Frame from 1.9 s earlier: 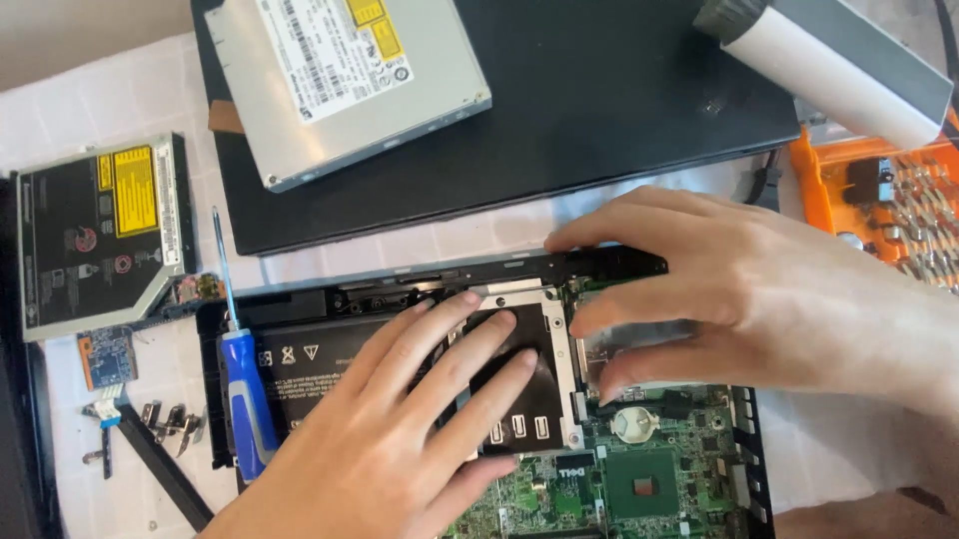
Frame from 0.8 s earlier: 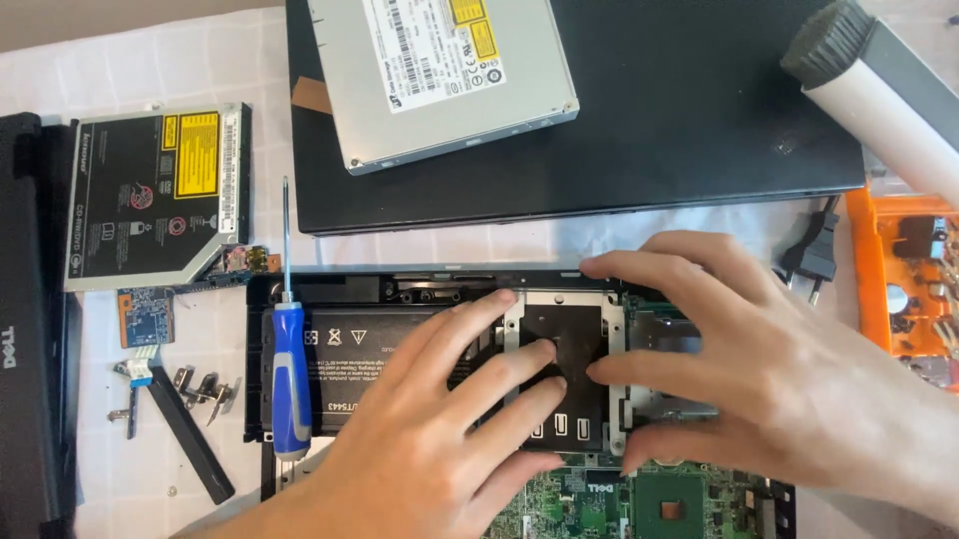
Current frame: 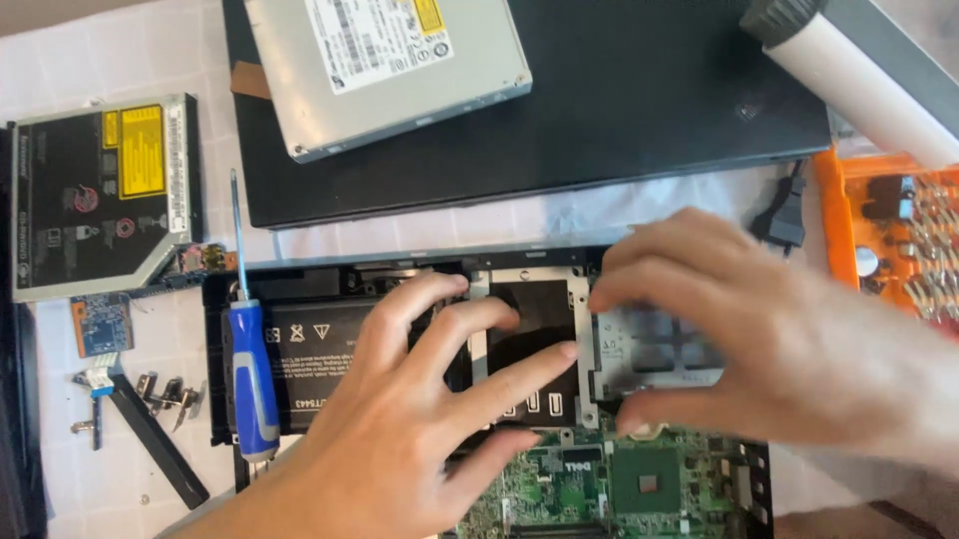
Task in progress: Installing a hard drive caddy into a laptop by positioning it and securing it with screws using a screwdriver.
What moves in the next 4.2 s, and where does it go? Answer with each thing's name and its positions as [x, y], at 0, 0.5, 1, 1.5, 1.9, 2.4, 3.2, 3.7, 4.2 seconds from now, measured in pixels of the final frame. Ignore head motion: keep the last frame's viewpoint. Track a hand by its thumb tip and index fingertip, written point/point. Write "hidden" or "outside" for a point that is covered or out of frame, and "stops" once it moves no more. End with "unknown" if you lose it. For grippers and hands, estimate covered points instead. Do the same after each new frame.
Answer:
left hand: [535, 437]/[565, 353] [529, 438]/[574, 367] [562, 438]/[585, 366] [554, 428]/[587, 362] [558, 433]/[587, 367] [545, 444]/[568, 362] [538, 453]/[493, 320] [492, 456]/[456, 284] [464, 379]/[429, 303]
right hand: [625, 431]/[599, 300] [634, 423]/[608, 373] [648, 432]/[632, 388] [647, 433]/[634, 374] [628, 434]/[617, 363] [611, 490]/[599, 360] [567, 449]/[585, 351] [576, 452]/[589, 357] [579, 455]/[585, 355]

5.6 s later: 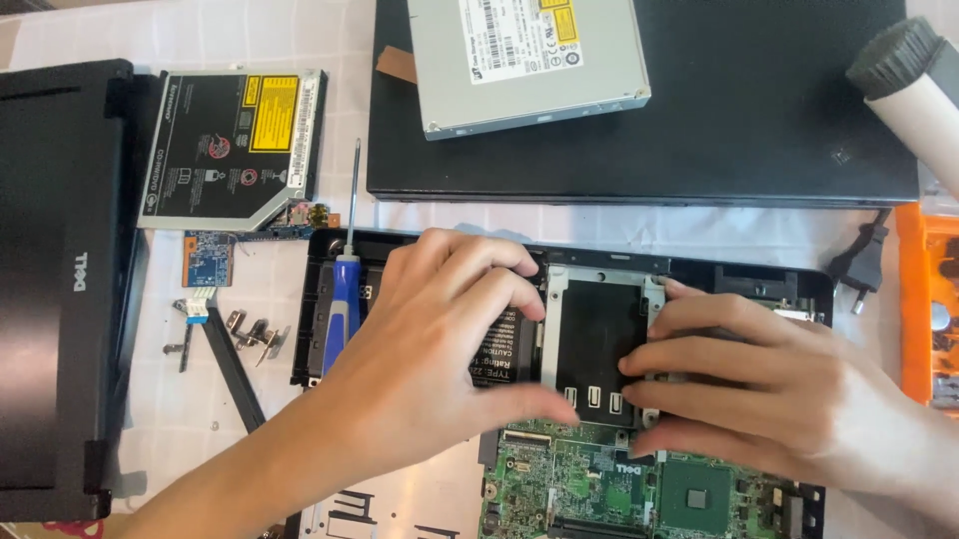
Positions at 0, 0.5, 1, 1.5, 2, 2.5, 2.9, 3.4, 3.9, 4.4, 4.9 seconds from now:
metal hard drive caddy with black cover: [599, 349] [602, 347] [598, 345] [597, 350] [597, 352] [602, 354] [607, 355] [556, 366] [570, 383] [566, 398] [566, 399]
left hand: [571, 423]/[531, 320] [572, 451]/[534, 319] [572, 439]/[535, 307] [559, 394]/[578, 302] [556, 391]/[573, 301] [563, 450]/[571, 383] [574, 452]/[585, 374] [548, 495]/[542, 411] [549, 487]/[524, 435] [544, 499]/[525, 455] [542, 505]/[518, 454]
right hand: [644, 454]/[633, 395] [638, 445]/[641, 400] [632, 445]/[628, 397] [643, 459]/[633, 375] [667, 443]/[636, 391] [665, 441]/[652, 404] [673, 442]/[653, 409] [673, 429]/[679, 358] [642, 414]/[628, 291] [625, 476]/[625, 297] [616, 474]/[642, 293]

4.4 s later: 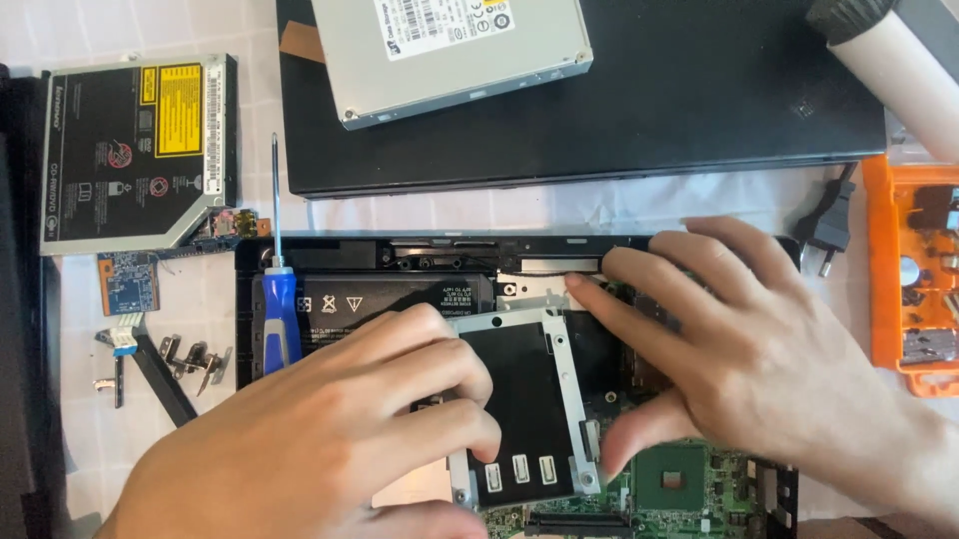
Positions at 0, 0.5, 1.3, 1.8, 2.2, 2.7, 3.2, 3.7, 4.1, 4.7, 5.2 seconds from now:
metal hard drive caddy with black cover: [517, 407] [518, 403] [518, 399] [519, 399] [539, 328] [536, 330] [552, 347] [558, 337] [554, 331] [555, 335] [553, 339]
left hand: [494, 525]/[478, 472] [497, 525]/[474, 468] [504, 500]/[475, 463] [510, 506]/[477, 463] [512, 413]/[557, 376] [517, 415]/[555, 380] [542, 439]/[574, 397] [541, 432]/[581, 389] [523, 425]/[584, 387] [526, 437]/[541, 381] [532, 431]/[518, 361]
right hand: [591, 472]/[579, 285] [582, 471]/[596, 280] [606, 481]/[629, 340] [606, 479]/[622, 329] [631, 480]/[631, 342] [621, 473]/[628, 337] [649, 453]/[636, 339] [646, 443]/[646, 348] [637, 454]/[627, 368] [615, 447]/[592, 400] [620, 436]/[590, 404]

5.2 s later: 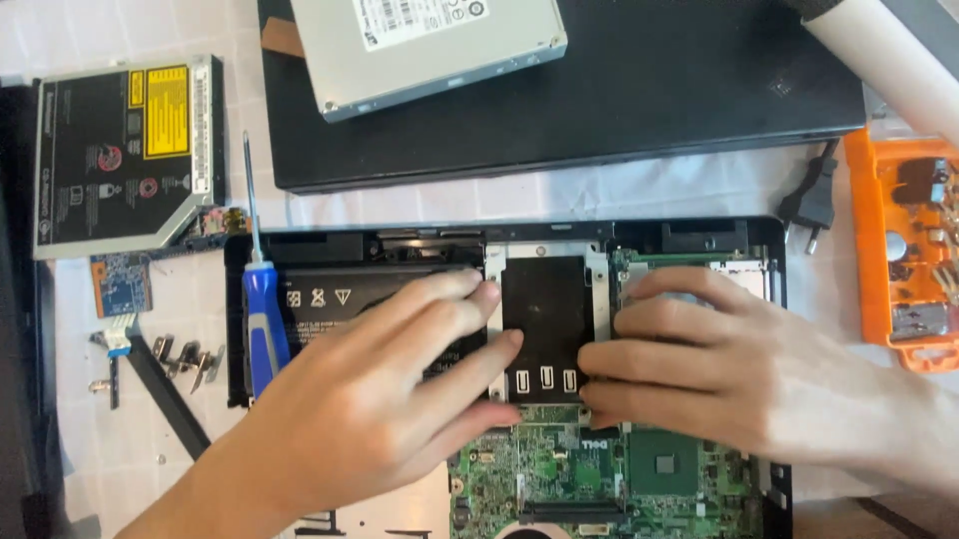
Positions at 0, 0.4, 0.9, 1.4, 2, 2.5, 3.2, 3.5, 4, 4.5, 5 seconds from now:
metal hard drive caddy with black cover: [544, 325] [553, 345] [551, 335] [551, 324] [552, 317] [547, 333] [535, 473] [541, 466] stops
left hand: [521, 413]/[506, 343] [510, 428]/[510, 355] [519, 396]/[505, 342] [518, 416]/[507, 352] [516, 424]/[505, 360] [517, 459]/[491, 394] [524, 517]/[530, 437] [537, 371]/[533, 309] [512, 328]/[539, 287] [525, 319]/[551, 294] [538, 309]/[571, 285]
right hand: [611, 418]/[580, 386] [621, 441]/[582, 410] [626, 447]/[580, 396] [591, 425]/[567, 362] [599, 432]/[586, 232] [641, 439]/[593, 224] [603, 253]/[574, 213] [646, 305]/[614, 310] [614, 333]/[585, 297] [617, 358]/[605, 317] [617, 327]/[608, 278]

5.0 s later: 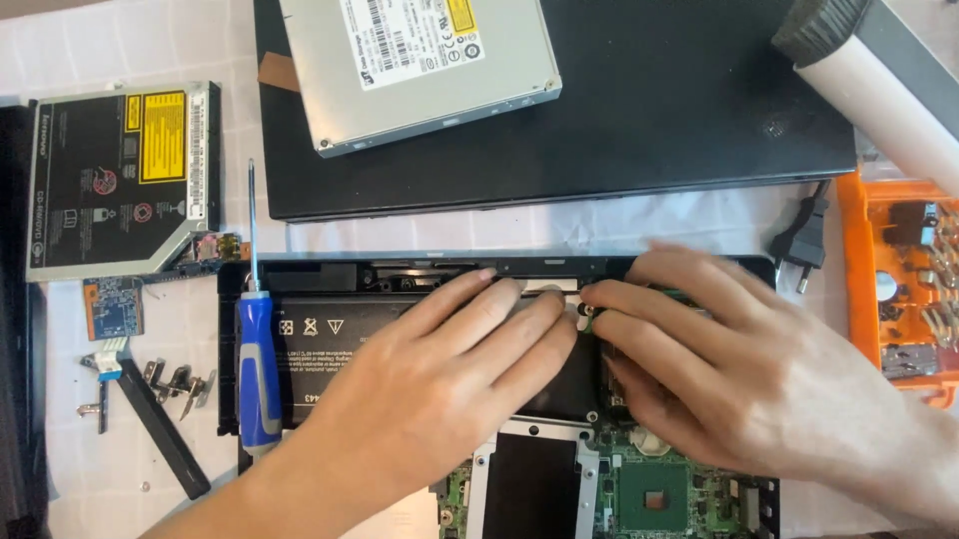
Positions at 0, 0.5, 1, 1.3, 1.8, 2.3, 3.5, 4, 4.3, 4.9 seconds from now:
metal hard drive caddy with black cover: [533, 494] [533, 494] [533, 494] [533, 494] [533, 494] [533, 494] [543, 352] stops
left hand: [530, 347]/[562, 324] [519, 357]/[573, 337] [528, 356]/[573, 336] [522, 353]/[569, 327] [499, 339]/[562, 307] outside/[539, 402] [525, 471]/[576, 375] [524, 460]/[566, 359] [535, 448]/[567, 357] [532, 452]/[551, 433]
right hand: [607, 365]/[599, 317] [625, 384]/[624, 314] [604, 439]/[622, 322] [619, 407]/[624, 285] [611, 407]/[615, 287] [677, 375]/[647, 254] [651, 525]/[645, 432] [634, 516]/[634, 408] [634, 499]/[630, 371] [641, 491]/[644, 364]

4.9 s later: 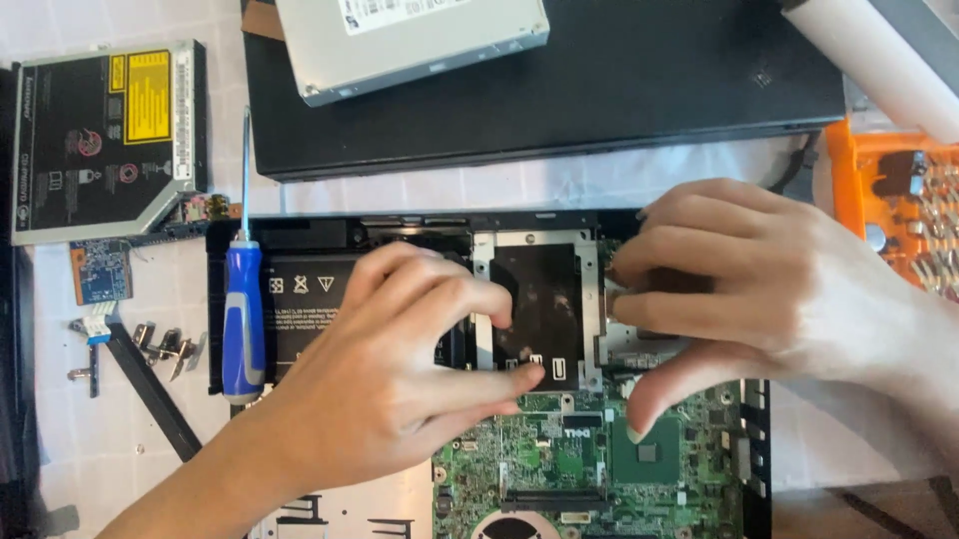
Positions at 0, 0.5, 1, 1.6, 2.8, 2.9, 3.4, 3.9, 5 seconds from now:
left hand: [522, 403]/[540, 383] [521, 392]/[523, 365] [517, 390]/[511, 335] [494, 366]/[516, 334] [499, 375]/[518, 343] [510, 384]/[517, 344] [517, 387]/[514, 348] [519, 373]/[507, 335] [484, 388]/[507, 307]
right hand: [631, 441]/[634, 314] [618, 440]/[587, 303] [587, 402]/[576, 314] [588, 366]/[584, 336] [597, 356]/[578, 331] [592, 372]/[579, 335] [572, 395]/[578, 330] [587, 397]/[577, 336] [609, 438]/[592, 329]

